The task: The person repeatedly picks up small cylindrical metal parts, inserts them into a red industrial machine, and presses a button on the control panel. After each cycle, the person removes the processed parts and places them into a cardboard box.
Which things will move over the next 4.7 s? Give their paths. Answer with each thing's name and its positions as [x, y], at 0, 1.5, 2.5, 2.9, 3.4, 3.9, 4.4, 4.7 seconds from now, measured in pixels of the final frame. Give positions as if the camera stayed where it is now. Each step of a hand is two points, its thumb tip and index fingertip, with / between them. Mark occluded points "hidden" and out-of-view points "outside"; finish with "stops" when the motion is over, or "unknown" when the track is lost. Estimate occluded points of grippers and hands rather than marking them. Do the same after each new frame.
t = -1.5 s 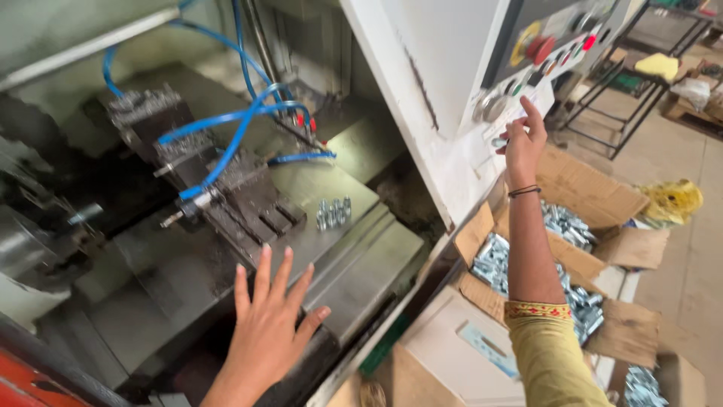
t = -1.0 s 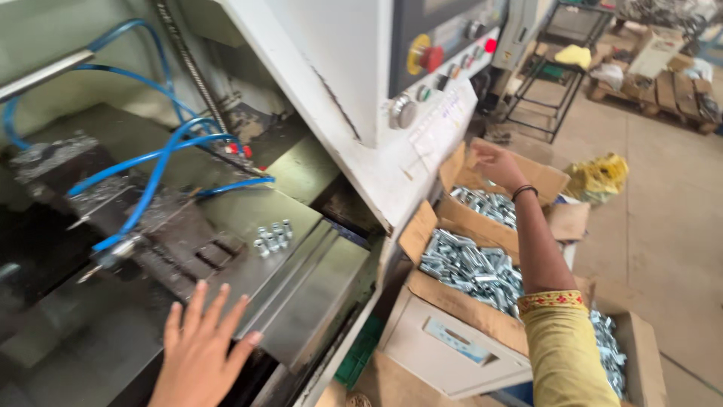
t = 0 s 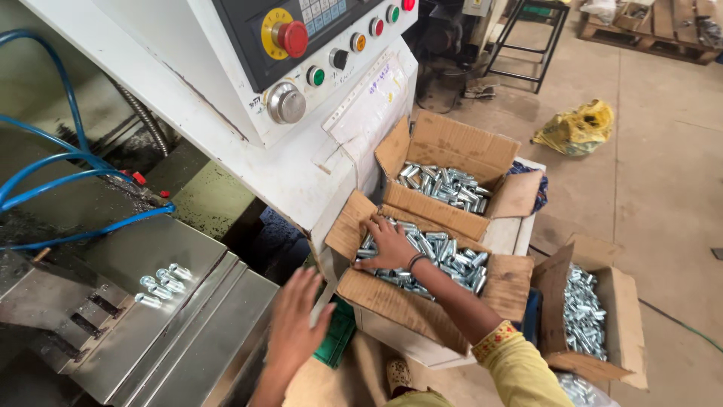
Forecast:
handful of silver metal sleeves: hidden hidden hidden hidden [403, 239] [403, 244] [416, 240] [416, 248]
left hand: [330, 306]/[315, 278] [398, 249]/[389, 226] [399, 254]/[395, 235] [399, 250]/[402, 229] [402, 240]/[403, 230] [391, 223]/[395, 228] [400, 225]/[414, 217] [407, 228]/[423, 222]
right hand: [360, 267]/[367, 223] [402, 246]/[400, 223] [423, 270]/[406, 228] [427, 263]/[405, 234] [430, 253]/[421, 235] [434, 228]/[430, 220] [413, 235]/[415, 218] [416, 231]/[411, 219]

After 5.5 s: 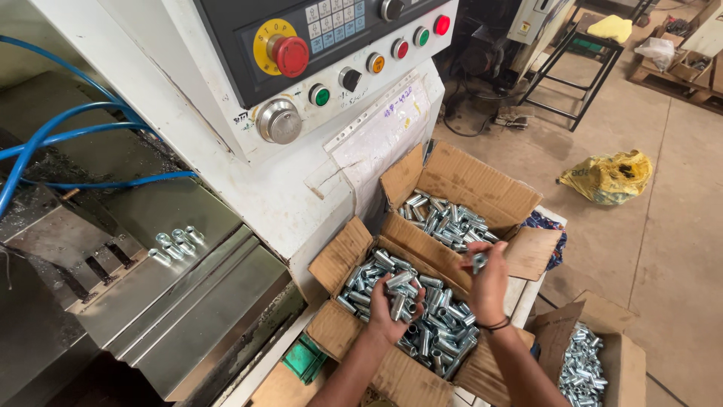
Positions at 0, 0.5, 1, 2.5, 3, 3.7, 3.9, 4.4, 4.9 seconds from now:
handful of silver metal sleeves: [402, 296] [400, 309] [353, 371] outside outside outside outside outside outside
silver metal sleeve: [479, 261] [430, 302] [376, 346] hidden outside outside outside outside outside
left hand: [388, 274]/[408, 277] [390, 286]/[413, 285] [356, 336]/[367, 342] outside outside outside outside outside outside
right hand: [500, 248]/[469, 252] [413, 306]/[412, 285] [360, 358]/[352, 336] outside outside outside outside outside outside

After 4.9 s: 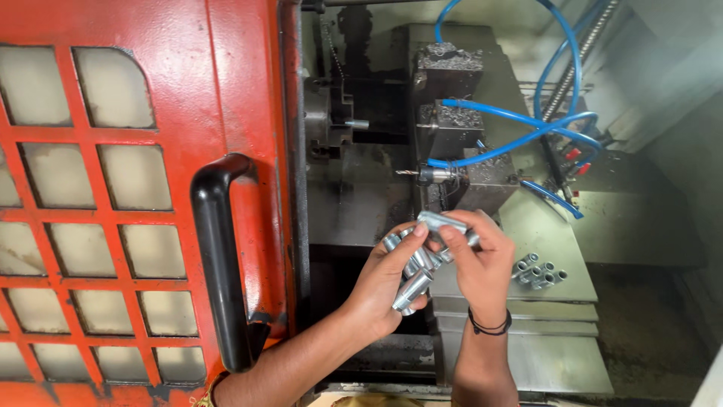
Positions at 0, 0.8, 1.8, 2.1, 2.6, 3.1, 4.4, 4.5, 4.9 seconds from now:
handful of silver metal sleeves: [416, 267] [421, 267] [417, 244] [417, 245] [423, 247] [427, 237] [391, 293] stops
silver metal sleeve: [357, 123] [357, 123] [372, 143] hidden hidden hidden [459, 273] stops
silver metal sleeve: [442, 223] [372, 216] [368, 110] [358, 115] [350, 112] [354, 110] [337, 141] stops
left hand: [420, 227]/[431, 233] [421, 231]/[427, 247] [419, 212]/[425, 219] [420, 211]/[426, 219] [426, 217]/[432, 225] [424, 213]/[429, 222] [392, 260]/[402, 261] [391, 260]/[401, 261] [389, 266]/[399, 266]
right hand: [444, 229]/[447, 216] [376, 221]/[372, 212] [381, 116]/[382, 108] [368, 115]/[372, 102] [362, 108]/[363, 115] [366, 109]/[365, 111] [469, 271]/[474, 256] [471, 273]/[475, 255] [438, 285]/[456, 272]

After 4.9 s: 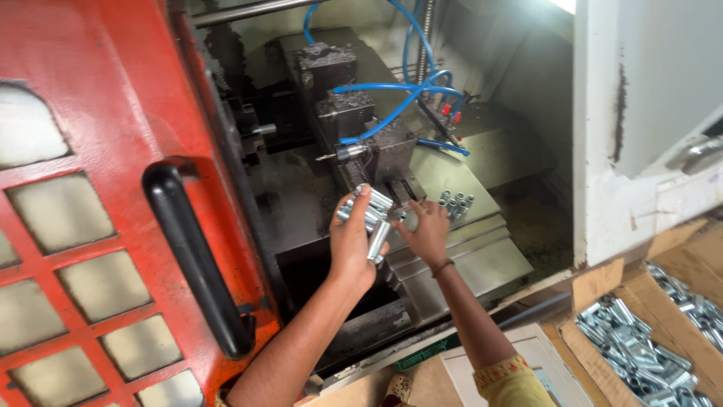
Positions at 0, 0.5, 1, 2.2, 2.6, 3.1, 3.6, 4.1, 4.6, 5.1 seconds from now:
handful of silver metal sleeves: [371, 217] [365, 227] [369, 233] [402, 237] [416, 233] [416, 223] [411, 226] [413, 225] [410, 229] [407, 222]
silver metal sleeve: [404, 216] outside outside hidden hidden hidden hidden hidden hidden hidden
silver metal sleeve: hidden hidden hidden hidden hidden [453, 184] [469, 210] [441, 205] [424, 194] [322, 184]
left hand: [364, 190]/[369, 193] [363, 198]/[364, 210] [368, 202]/[371, 214] [408, 208]/[406, 216] [422, 202]/[423, 212] [419, 194]/[421, 203] [409, 195]/[415, 201] [403, 202]/[417, 208] [401, 200]/[413, 203] [401, 196]/[410, 198]
right hand: [397, 222]/[406, 207] outside outside unknown

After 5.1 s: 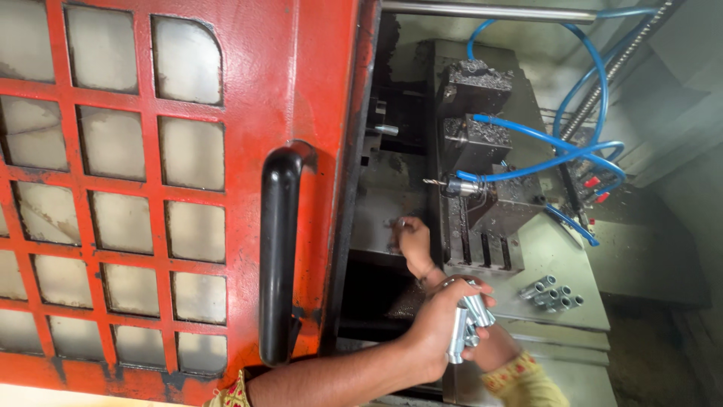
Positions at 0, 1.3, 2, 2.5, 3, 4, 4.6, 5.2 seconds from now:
handful of silver metal sleeves: [468, 319] [461, 287] [472, 286] [469, 292] [411, 303] [436, 343] [443, 347] [445, 339]
silver metal sleeve: [387, 129] [386, 139] hidden hidden [477, 311] hidden hidden hidden
silver metal sleeve: [394, 224] [387, 120] [386, 119] [385, 120] [385, 139] stops
left hand: [475, 288]/[485, 292] [463, 257]/[475, 260] [469, 261]/[482, 263] [468, 263]/[482, 266] [413, 269]/[428, 268] [447, 309]/[460, 313] [459, 311]/[467, 329] [460, 303]/[466, 313]
right hand: [397, 222]/[397, 218] [395, 117]/[391, 115] [397, 113]/[394, 130] [395, 111]/[393, 133] [493, 329]/[496, 316] outside [416, 394]/[446, 340] [473, 369]/[515, 331]

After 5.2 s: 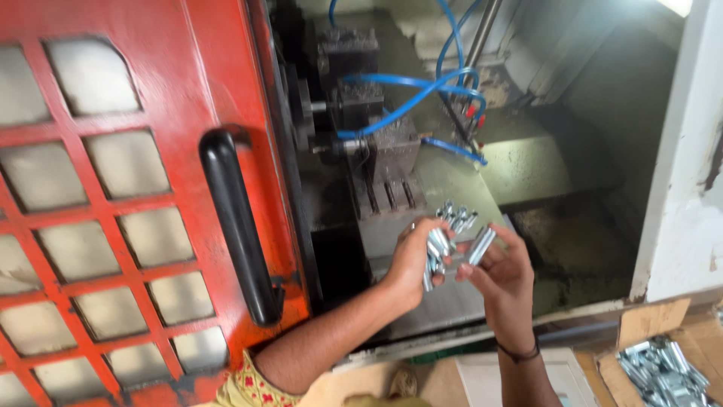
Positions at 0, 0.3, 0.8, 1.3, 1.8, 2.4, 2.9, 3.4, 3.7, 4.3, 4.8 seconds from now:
handful of silver metal sleeves: [436, 254] [450, 252] [457, 245] [458, 237] [457, 229] [467, 229] [442, 191] [445, 195] [447, 196] [452, 198] [443, 199]
silver metal sleeve: [317, 106] [317, 106] [317, 106] [317, 106] [317, 106] [317, 106] [340, 81] hidden hidden hidden hidden
silver metal sleeve: [480, 245] [487, 242] [489, 227] [494, 227] [505, 241] [381, 203] [342, 80] [338, 93] [333, 92] [337, 87] [339, 92]
left hand: [439, 221]/[447, 228] [449, 222]/[455, 228] [459, 213]/[462, 219] [463, 214]/[464, 212] [459, 200]/[460, 212] [474, 202]/[473, 214] [444, 166]/[443, 179] [446, 171]/[446, 184] [447, 173]/[449, 186] [450, 180]/[452, 192] [441, 175]/[443, 188]
right hand: [465, 268]/[489, 225] [475, 266]/[495, 223] [477, 250]/[494, 208] [504, 232]/[505, 208] [510, 243]/[510, 228] [376, 208]/[375, 202] [349, 75]/[345, 74] [343, 87]/[340, 81] [340, 81]/[332, 82] [336, 78]/[334, 68] [343, 98]/[347, 86]

